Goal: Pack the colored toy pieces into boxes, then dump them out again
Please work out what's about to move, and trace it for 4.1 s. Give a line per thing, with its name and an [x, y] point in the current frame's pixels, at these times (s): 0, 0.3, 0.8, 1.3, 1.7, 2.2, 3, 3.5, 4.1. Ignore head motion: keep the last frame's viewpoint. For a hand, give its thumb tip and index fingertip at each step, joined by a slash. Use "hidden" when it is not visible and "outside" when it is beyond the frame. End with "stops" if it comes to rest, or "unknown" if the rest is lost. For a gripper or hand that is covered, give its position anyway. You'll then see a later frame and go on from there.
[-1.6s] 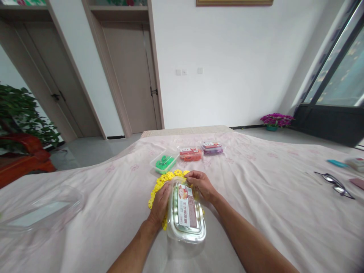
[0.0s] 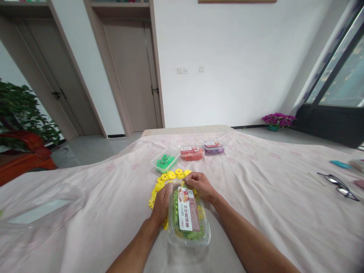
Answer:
clear plastic box: [188, 220] [188, 220] [189, 221] [190, 221] [193, 230] [191, 246] [184, 249] [184, 186] [186, 181]
clear box lid with label: [188, 211] [189, 210] [190, 212] [192, 212] [196, 221] [194, 241] [184, 242] [184, 179] [188, 174]
bunch of lime green square toy pieces: [187, 218] [188, 218] [189, 217] [190, 219] [190, 227] [186, 245] [184, 257] [184, 186] [188, 180]
left hand: [172, 184]/[180, 186] [172, 184]/[179, 187] [172, 184]/[179, 187] [172, 185]/[176, 189] [175, 189]/[179, 190] [181, 193]/[184, 191] [169, 185]/[172, 182] [166, 182]/[169, 173] [172, 185]/[172, 179]
right hand: [185, 180]/[188, 184] [185, 180]/[188, 186] [184, 178]/[189, 186] [186, 177]/[193, 186] [184, 179]/[191, 189] [175, 191]/[184, 202] [179, 204]/[182, 205] [198, 167]/[198, 170] [173, 192]/[173, 183]

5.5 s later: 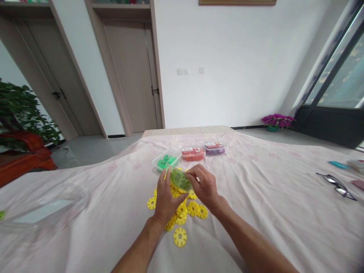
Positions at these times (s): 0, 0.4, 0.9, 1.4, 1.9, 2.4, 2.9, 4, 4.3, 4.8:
clear plastic box: [179, 181] [173, 181] [172, 182] [174, 184] [173, 185] [176, 186] [182, 187] [182, 173] [182, 178] [184, 168]
clear box lid with label: [181, 174] [176, 174] [175, 176] [174, 175] [173, 176] [175, 177] [209, 162] [222, 173] stops
bunch of lime green square toy pieces: [180, 180] [174, 182] [173, 184] [175, 185] [176, 187] [178, 187] [183, 184] [181, 173] [179, 190] [180, 189]
left hand: [186, 192]/[170, 170] [185, 189]/[163, 165] [183, 190]/[165, 166] [182, 192]/[167, 173] [180, 193]/[176, 183] [181, 194]/[179, 194] [180, 198]/[179, 200] [180, 195]/[176, 193] [178, 192]/[171, 180] [181, 200]/[185, 187]
right hand: [188, 175]/[186, 177] [185, 181]/[183, 184] [185, 182]/[183, 186] [185, 181]/[184, 184] [185, 182]/[183, 185] [186, 183]/[183, 186] [225, 157]/[225, 157] [188, 176]/[191, 161] [187, 179]/[191, 161] [204, 163]/[202, 157]

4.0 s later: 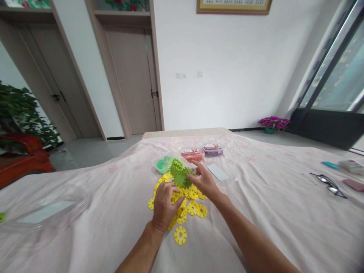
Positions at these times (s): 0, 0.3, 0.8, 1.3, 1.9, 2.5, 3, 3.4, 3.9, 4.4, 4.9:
clear plastic box: [182, 173] [182, 178] [184, 168] [183, 169] [177, 170] [175, 181] stops
bunch of lime green square toy pieces: [181, 174] [180, 189] [181, 189] [178, 188] [180, 191] stops
left hand: [181, 194]/[177, 193] [179, 192]/[171, 180] [181, 200]/[185, 187] [173, 190]/[170, 186] [171, 189]/[171, 179] [168, 185]/[168, 175] [169, 183]/[168, 176] stops
right hand: [188, 176]/[190, 162] [187, 179]/[191, 161] [203, 163]/[201, 158] [198, 165]/[194, 165] [193, 169]/[189, 169] [189, 177]/[184, 175] [189, 174]/[184, 176] [201, 170]/[200, 166] [211, 177]/[214, 169] [213, 173]/[214, 176] [214, 167]/[213, 167]

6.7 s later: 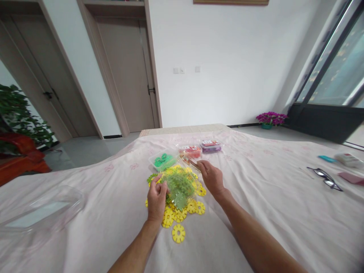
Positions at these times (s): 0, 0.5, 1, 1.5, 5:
clear plastic box: [177, 186] [178, 187] [179, 187] [177, 189] [118, 184]
clear box lid with label: [192, 162] [192, 152] [194, 150] [173, 169] [118, 177]
left hand: [166, 181]/[162, 176] [167, 182]/[161, 176] [168, 182]/[161, 176] [169, 182]/[160, 176] [158, 185]/[154, 180]
right hand: [200, 164]/[197, 164] [207, 155]/[202, 155] [212, 158]/[206, 155] [186, 171]/[181, 168] [189, 176]/[187, 171]

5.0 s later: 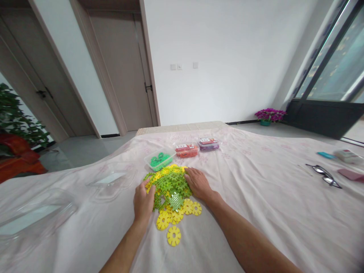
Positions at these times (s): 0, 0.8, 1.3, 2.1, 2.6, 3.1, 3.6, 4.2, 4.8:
bunch of lime green square toy pieces: [171, 189] [181, 196] [186, 199] [179, 190] [175, 187] [172, 184] [178, 192] [186, 202] [185, 200]
bunch of yellow snowflake toy discs: [173, 213] [170, 212] [169, 190] [172, 207] [172, 207] [171, 206] [169, 213] [173, 221] [168, 210]
left hand: [153, 185]/[149, 180] [174, 181]/[171, 168] [188, 237]/[191, 194] [166, 184]/[164, 177] [161, 181]/[153, 173] [162, 180]/[160, 172] [169, 181]/[168, 168] [179, 239]/[184, 189] [173, 202]/[180, 184]
right hand: [185, 175]/[184, 170] [186, 173]/[182, 171] [188, 171]/[183, 168] [184, 175]/[181, 169] [180, 173]/[182, 165] [178, 176]/[174, 169] [179, 175]/[174, 168] [177, 174]/[176, 171] [179, 173]/[177, 170]

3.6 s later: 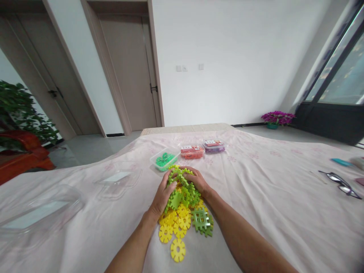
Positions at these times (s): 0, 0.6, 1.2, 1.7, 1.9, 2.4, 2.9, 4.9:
bunch of lime green square toy pieces: [184, 194] [193, 205] [191, 203] [190, 201] [191, 201] [191, 201] [192, 209] [191, 210]
bunch of yellow snowflake toy discs: [177, 216] [182, 225] [179, 213] stops
left hand: [175, 182]/[174, 169] [184, 243]/[190, 192] [178, 204]/[186, 186] [174, 188]/[174, 173] [171, 186]/[171, 174] [174, 191]/[177, 182] [169, 183]/[168, 175] [169, 177]/[171, 172]
right hand: [185, 176]/[179, 169] [183, 176]/[182, 172] [185, 175]/[182, 172] [185, 178]/[182, 171] [185, 177]/[182, 172] [183, 180]/[179, 177] [180, 178]/[178, 171] [177, 176]/[173, 176]

